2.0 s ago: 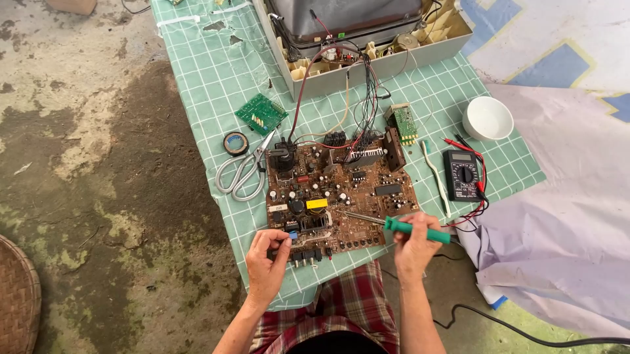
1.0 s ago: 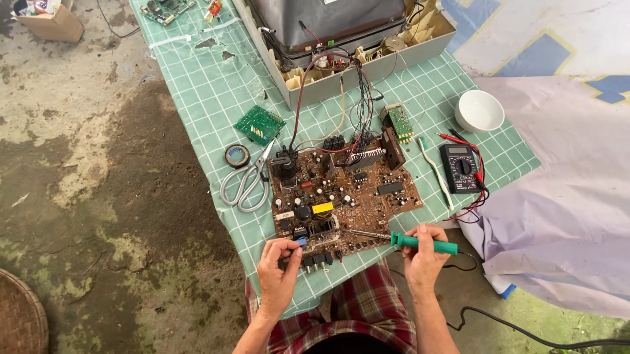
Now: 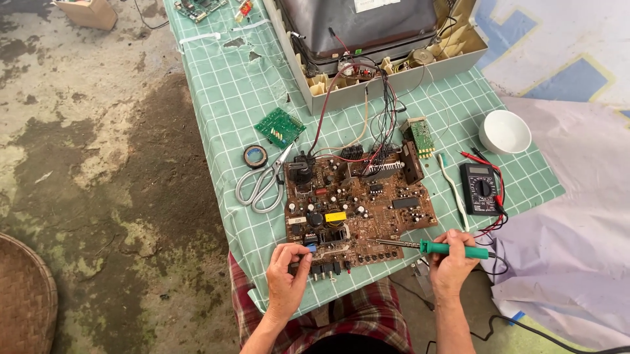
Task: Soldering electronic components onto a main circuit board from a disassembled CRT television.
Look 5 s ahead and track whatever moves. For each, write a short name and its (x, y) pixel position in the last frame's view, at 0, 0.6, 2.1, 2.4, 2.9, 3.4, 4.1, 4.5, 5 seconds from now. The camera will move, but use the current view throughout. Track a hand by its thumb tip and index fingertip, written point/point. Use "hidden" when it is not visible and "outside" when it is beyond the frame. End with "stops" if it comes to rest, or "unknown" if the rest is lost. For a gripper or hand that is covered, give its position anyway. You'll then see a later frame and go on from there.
green-handled soldering iron: (433, 247) (427, 250) (412, 242) (382, 247) (383, 246) (375, 246) (367, 243) (372, 247) (405, 249)
right hand: (450, 233)/(450, 242) (443, 235)/(442, 245) (429, 226)/(427, 237) (397, 230)/(395, 239) (397, 229)/(395, 239) (388, 227)/(387, 237) (375, 222)/(376, 232) (381, 226)/(382, 239) (419, 234)/(419, 244)

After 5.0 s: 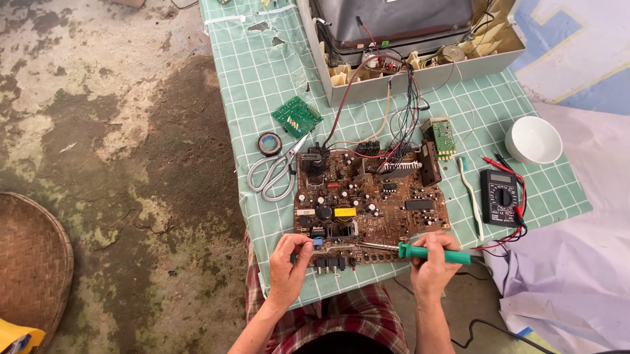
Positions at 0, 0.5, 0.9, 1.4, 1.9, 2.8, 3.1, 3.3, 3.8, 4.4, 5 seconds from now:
green-handled soldering iron: (412, 251) (413, 246) (406, 278) (392, 290) (378, 296) (416, 256) (423, 250) (431, 251) (445, 253) (450, 249) (441, 252)
right hand: (429, 237)/(428, 247) (433, 236)/(430, 245) (413, 271)/(407, 279) (391, 288)/(393, 291) (368, 301)/(376, 304) (431, 250)/(426, 259) (442, 244)/(436, 251) (451, 246)/(447, 254) (465, 246)/(462, 254) (468, 241)/(466, 250) (461, 246)/(456, 253)

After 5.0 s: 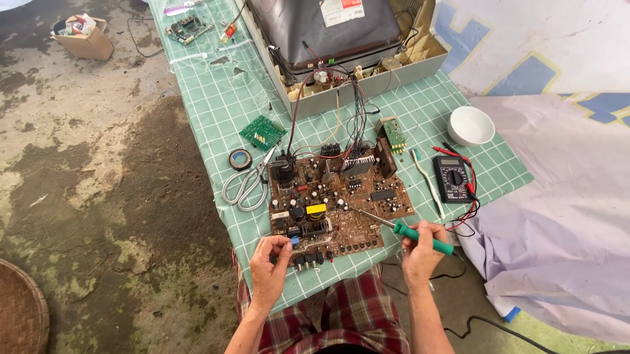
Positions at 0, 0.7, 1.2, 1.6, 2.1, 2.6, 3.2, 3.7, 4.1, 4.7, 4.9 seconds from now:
green-handled soldering iron: (408, 231) (409, 224) (415, 222) (420, 225) (427, 227) (433, 232) (437, 238) (435, 240) (439, 240) (462, 220) (452, 202)
right hand: (423, 223)/(420, 230) (423, 214)/(422, 222) (428, 214)/(427, 219) (433, 218)/(431, 224) (442, 221)/(439, 227) (448, 224)/(446, 232) (453, 232)/(451, 240) (452, 235)/(450, 245) (454, 234)/(452, 242) (479, 208)/(475, 219) (464, 185)/(465, 197)

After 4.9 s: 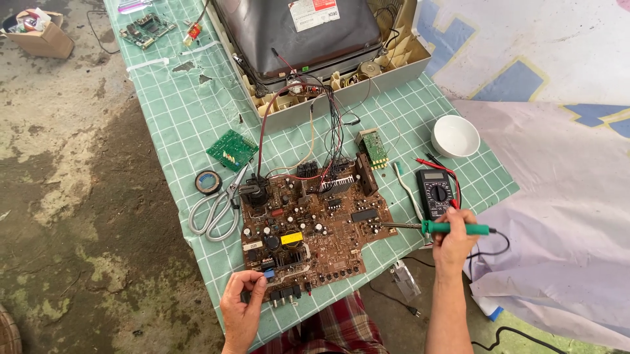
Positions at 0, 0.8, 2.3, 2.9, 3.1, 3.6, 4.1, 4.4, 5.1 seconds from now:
green-handled soldering iron: (436, 227) (440, 216) (438, 210) (442, 202) (426, 197) (431, 196) (442, 205) (440, 212) (407, 214)
right hand: (449, 209)/(449, 223) (454, 195)/(458, 212) (450, 191)/(456, 209) (450, 180)/(458, 195) (433, 173)/(439, 189) (441, 173)/(446, 189) (457, 184)/(461, 202) (456, 192)/(459, 211) (398, 223)/(404, 216)

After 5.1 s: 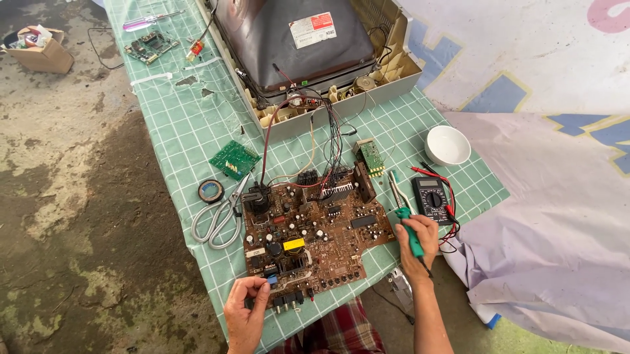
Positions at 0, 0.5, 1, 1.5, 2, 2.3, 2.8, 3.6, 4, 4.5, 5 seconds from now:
green-handled soldering iron: (406, 218) (405, 208) stops
small CRT socket circuit board: (305, 101) (305, 101) (305, 101) (305, 101) (305, 101) (305, 101) (305, 101) (303, 104) (332, 60) (336, 263) (337, 306)
bundle of black and red wires: (334, 146) (334, 146) (334, 146) (334, 146) (334, 146) (337, 145) (338, 140) (338, 141) (348, 140) (336, 221) (340, 246)
left hand: (266, 284)/(266, 283) (266, 285)/(266, 283) (266, 285)/(267, 284) (268, 285)/(268, 285) (266, 287)/(267, 286) (265, 289)/(266, 288) (270, 289)/(270, 288) (272, 282)/(272, 286) (269, 284)/(269, 287) (275, 295)/(291, 291) (333, 343)/(331, 288)
right hand: (397, 227)/(403, 221) (414, 225)/(406, 222) (419, 217)/(399, 211) (403, 218)/(399, 217) (349, 116)/(345, 121) (326, 123)/(326, 127) (332, 90)/(339, 109) (314, 93)/(320, 98) (358, 81)/(355, 93) (358, 244)/(352, 237) (360, 301)/(353, 291)

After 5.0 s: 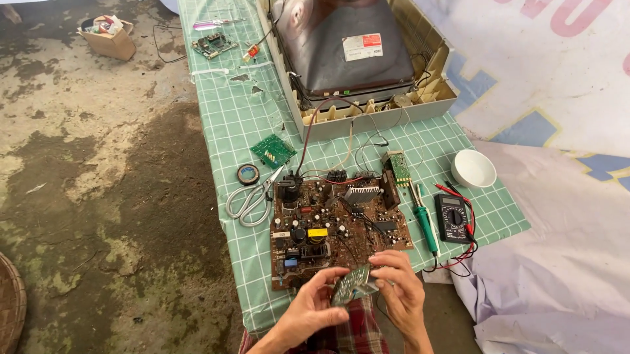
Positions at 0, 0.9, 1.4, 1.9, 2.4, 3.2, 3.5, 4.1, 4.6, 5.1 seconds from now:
small CRT socket circuit board: (354, 285) (357, 276) (348, 269) (355, 269) stops
bundle of black and red wires: (362, 236) (368, 232) (353, 228) (362, 228) (361, 221) (361, 228) (356, 224) (350, 223) (351, 223) (354, 218)
left hand: (348, 316)/(349, 273) (347, 291)/(360, 286) (331, 243)/(332, 235) (353, 219)/(356, 219) (361, 218)/(359, 224) (361, 246)/(353, 252) (345, 233)/(345, 235) (341, 234)/(345, 236) (340, 234)/(345, 235) (346, 219)/(341, 206)
right hand: (378, 282)/(371, 274) (368, 286)/(367, 258) (361, 268)/(360, 249) (396, 234)/(391, 225) (379, 232)/(372, 225) (370, 203)/(371, 214) (375, 210)/(368, 213) (369, 207)/(364, 216) stops

